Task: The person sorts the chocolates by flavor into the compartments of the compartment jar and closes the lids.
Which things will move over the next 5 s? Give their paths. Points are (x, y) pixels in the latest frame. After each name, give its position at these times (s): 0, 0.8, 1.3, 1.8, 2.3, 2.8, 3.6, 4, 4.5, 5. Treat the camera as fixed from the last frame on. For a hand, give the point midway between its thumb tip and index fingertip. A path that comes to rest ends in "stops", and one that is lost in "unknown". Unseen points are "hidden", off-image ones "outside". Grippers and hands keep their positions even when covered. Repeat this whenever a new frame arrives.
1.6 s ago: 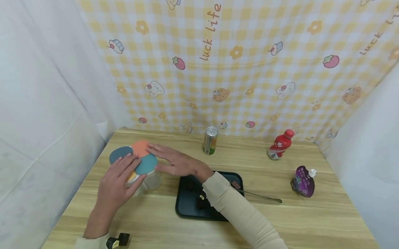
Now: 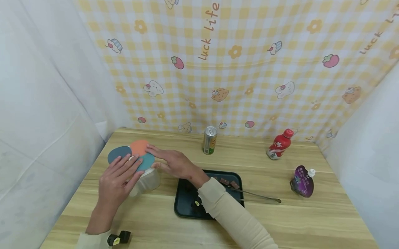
teal jar lid: (145, 162) (142, 158) stops
metal tongs: (256, 197) (256, 197) (256, 197) (256, 197) (256, 197) (256, 197) (256, 197) (252, 196) (252, 195) (249, 192)
left hand: (138, 168) (132, 163) stops
right hand: (145, 158) (143, 153) (143, 152) (146, 152) (167, 160) (206, 175) (259, 193) (258, 200) stops

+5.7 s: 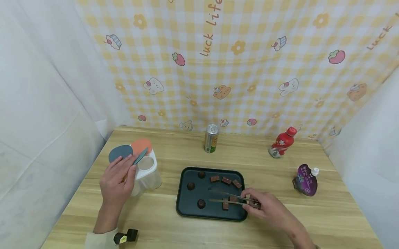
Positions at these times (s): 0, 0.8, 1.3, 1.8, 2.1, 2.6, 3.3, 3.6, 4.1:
metal tongs: (234, 199) (225, 204) (225, 204) (225, 205) (224, 205) (216, 193) (181, 171) (173, 171) (171, 172)
round dark chocolate: (201, 203) (201, 203) (201, 203) (201, 203) (201, 203) (192, 188) (156, 159) (148, 160) (148, 163)
right hand: (240, 204) (228, 206) (227, 207) (227, 207) (226, 208) (219, 196) (185, 175) (177, 175) (174, 176)

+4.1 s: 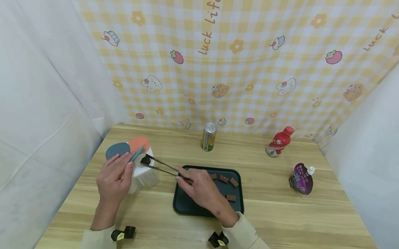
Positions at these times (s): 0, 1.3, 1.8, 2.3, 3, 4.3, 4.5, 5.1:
metal tongs: (168, 169) (173, 169) (195, 175) (207, 188) (208, 192) (208, 192) (208, 192) (206, 184)
round dark chocolate: (188, 184) (188, 184) (188, 184) (188, 184) (188, 184) (189, 184) (189, 183) (186, 172)
right hand: (172, 174) (177, 174) (197, 181) (207, 192) (210, 196) (211, 196) (212, 196) (209, 189)

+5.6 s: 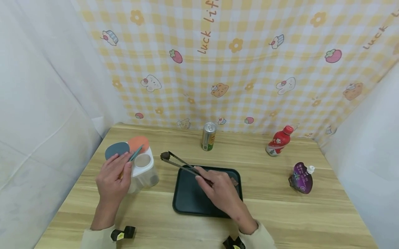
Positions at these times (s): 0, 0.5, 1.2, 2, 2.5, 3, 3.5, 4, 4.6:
metal tongs: (188, 168) (172, 166) (168, 168) (170, 168) (192, 172) (213, 179) stops
round dark chocolate: (165, 156) (147, 155) hidden hidden hidden hidden hidden hidden hidden
right hand: (193, 174) (176, 171) (172, 173) (174, 173) (195, 177) (215, 183) (219, 185) stops

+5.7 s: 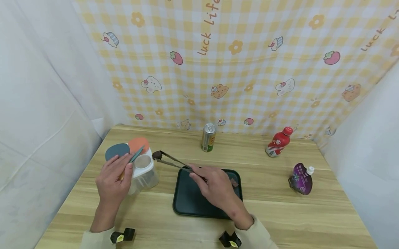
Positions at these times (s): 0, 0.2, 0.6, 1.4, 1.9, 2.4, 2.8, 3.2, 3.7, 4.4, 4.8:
metal tongs: (181, 165) (171, 166) (168, 167) (169, 168) (190, 173) (222, 174) (246, 185) (256, 189) (257, 189) (258, 190) (264, 192)
round dark chocolate: (157, 155) (145, 158) (144, 160) hidden hidden hidden hidden hidden hidden hidden hidden
right hand: (187, 172) (177, 173) (173, 173) (174, 172) (195, 182) (227, 182) (254, 191) (263, 194) (265, 195) (265, 194) (260, 190)

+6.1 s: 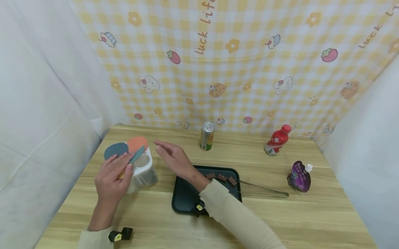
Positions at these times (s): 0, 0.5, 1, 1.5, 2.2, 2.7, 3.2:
teal jar lid: (138, 154) (140, 155) (141, 159) stops
left hand: (127, 161) (131, 162) (133, 165) (134, 166) (134, 166) (133, 166) (132, 170)
right hand: (152, 145) (142, 149) (142, 151) (142, 152) (143, 153) (144, 144) (137, 140)

